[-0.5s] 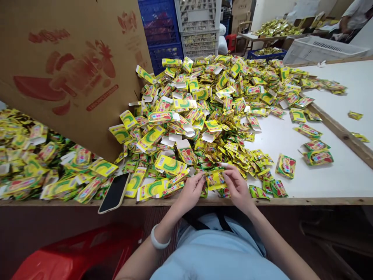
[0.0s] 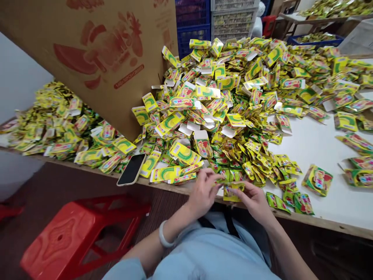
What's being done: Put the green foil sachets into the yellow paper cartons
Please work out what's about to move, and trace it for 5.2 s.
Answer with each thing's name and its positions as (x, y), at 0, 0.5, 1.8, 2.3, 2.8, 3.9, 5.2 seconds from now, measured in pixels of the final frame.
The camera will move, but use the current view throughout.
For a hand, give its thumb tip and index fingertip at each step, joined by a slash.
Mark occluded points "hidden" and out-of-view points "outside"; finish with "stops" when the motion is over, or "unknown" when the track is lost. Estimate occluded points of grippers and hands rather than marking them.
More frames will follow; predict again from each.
yellow paper carton: (191, 167) (210, 154) (241, 201) (250, 206) outside outside hidden
yellow paper carton: (202, 145) (202, 145) (202, 145) (202, 145) (202, 145) (203, 142) (236, 189)
stack of green foil sachets: (232, 190) (262, 176) (249, 200) hidden hidden hidden hidden
stack of green foil sachets: hidden hidden hidden hidden (247, 174) (253, 179) (252, 184)
left hand: (219, 185)/(221, 176) (218, 162)/(211, 156) (247, 221)/(241, 172) (260, 237)/(251, 181) (238, 183)/(245, 174) (220, 158)/(203, 143) (248, 202)/(243, 168)
right hand: (233, 191)/(232, 185) (262, 179)/(261, 174) (249, 200)/(241, 198) (257, 217)/(248, 220) (257, 174)/(259, 165) (248, 182)/(244, 182) (252, 187)/(248, 188)

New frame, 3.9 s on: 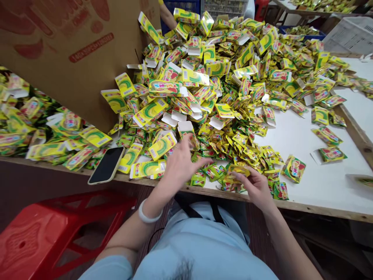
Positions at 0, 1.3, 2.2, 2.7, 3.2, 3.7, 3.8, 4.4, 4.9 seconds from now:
yellow paper carton: (188, 135) (222, 185) (228, 207) (227, 205) outside stops
stack of green foil sachets: (238, 172) (238, 178) (232, 197) hidden hidden hidden hidden hidden hidden
stack of green foil sachets: hidden hidden hidden hidden hidden (232, 169) (231, 171) (229, 176) (224, 179)
left hand: (207, 152)/(189, 136) (232, 195)/(229, 162) (235, 222)/(232, 183) (233, 234)/(232, 183) (216, 174)/(213, 161) (218, 161)/(219, 164) (216, 161)/(217, 161) (220, 166)/(222, 159) (214, 181)/(215, 158)
right hand: (233, 176)/(229, 175) (238, 181)/(233, 182) (233, 202)/(228, 209) (230, 219)/(225, 222) (277, 185)/(271, 174) (264, 173)/(254, 166) (252, 178)/(248, 172) (244, 172)/(240, 178) (220, 185)/(215, 175)

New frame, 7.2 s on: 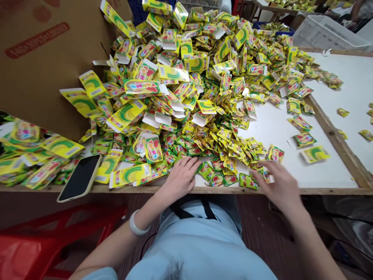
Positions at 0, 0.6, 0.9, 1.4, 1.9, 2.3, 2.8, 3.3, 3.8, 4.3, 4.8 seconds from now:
yellow paper carton: (153, 149) (153, 149) (153, 149) (153, 151) (199, 178) (205, 187) (218, 200) (329, 154) stops
yellow paper carton: (130, 176) (130, 176) (130, 176) (130, 176) (130, 176) (130, 176) (130, 176) (130, 176) (130, 176) (130, 176) (113, 182)
stack of green foil sachets: hidden (209, 172) (209, 177) (221, 171) (225, 161) (218, 181) hidden hidden hidden hidden hidden
stack of green foil sachets: hidden hidden hidden hidden hidden hidden hidden hidden (223, 166) (215, 172) (226, 172)
left hand: (195, 176)/(203, 163) (201, 168)/(208, 173) (205, 179)/(212, 175) (158, 148)/(143, 145) (218, 190)/(215, 180) (221, 200)/(218, 183) (229, 225)/(232, 194) (209, 170)/(203, 159) (217, 169)/(219, 160) (216, 174)/(221, 172) (157, 180)/(154, 174)

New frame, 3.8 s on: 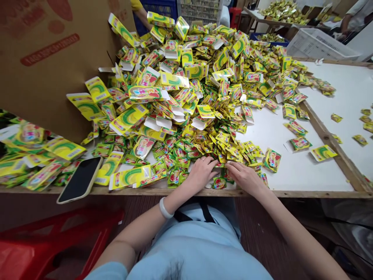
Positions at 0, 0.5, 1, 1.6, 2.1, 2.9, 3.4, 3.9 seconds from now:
yellow paper carton: (130, 177) (130, 177) (118, 181) (147, 174) (180, 167) (207, 194) (209, 204) (314, 167)
stack of green foil sachets: (221, 169) (214, 174) (225, 174) (217, 172) (229, 170) (217, 187) hidden hidden
left hand: (216, 172)/(218, 163) (215, 176)/(219, 174) (157, 182)/(154, 176) unknown
right hand: (231, 171)/(223, 167) (217, 176)/(210, 172) (227, 180)/(224, 175) (220, 173)/(218, 172) (227, 173)/(227, 173) (224, 189)/(214, 189) (225, 202)/(222, 214) unknown

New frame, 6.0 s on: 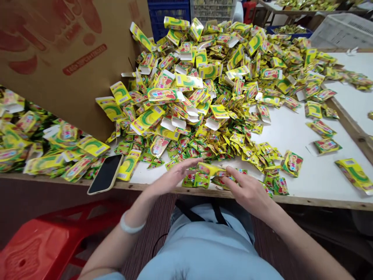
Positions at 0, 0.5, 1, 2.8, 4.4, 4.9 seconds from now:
yellow paper carton: (195, 166) (205, 185) (213, 196) outside hidden hidden
stack of green foil sachets: (218, 173) (262, 186) (225, 185) hidden hidden hidden
stack of green foil sachets: hidden hidden hidden hidden (226, 155) (262, 162)
left hand: (200, 177)/(208, 165) (223, 196)/(220, 186) (232, 214)/(223, 202) (204, 155)/(210, 146) (221, 158)/(220, 157) (226, 110)/(227, 109)
right hand: (226, 185)/(217, 183) (252, 187)/(244, 182) (230, 187)/(222, 190) (256, 156)/(254, 149) (228, 160)/(224, 151) (258, 164)/(253, 155)

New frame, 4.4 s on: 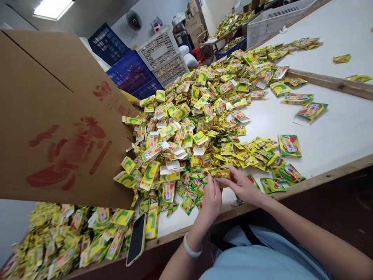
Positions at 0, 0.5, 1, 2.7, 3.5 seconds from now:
yellow paper carton: (200, 138) (199, 138) (209, 175) hidden (316, 110)
stack of green foil sachets: (220, 173) (251, 165) (233, 178) hidden hidden
left hand: (218, 178)/(220, 176) (201, 139)/(203, 136) (217, 172)/(221, 168) (208, 178)/(206, 167) (211, 176)/(214, 181)
right hand: (219, 179)/(216, 171) (247, 169)/(243, 161) (230, 182)/(228, 178) unknown

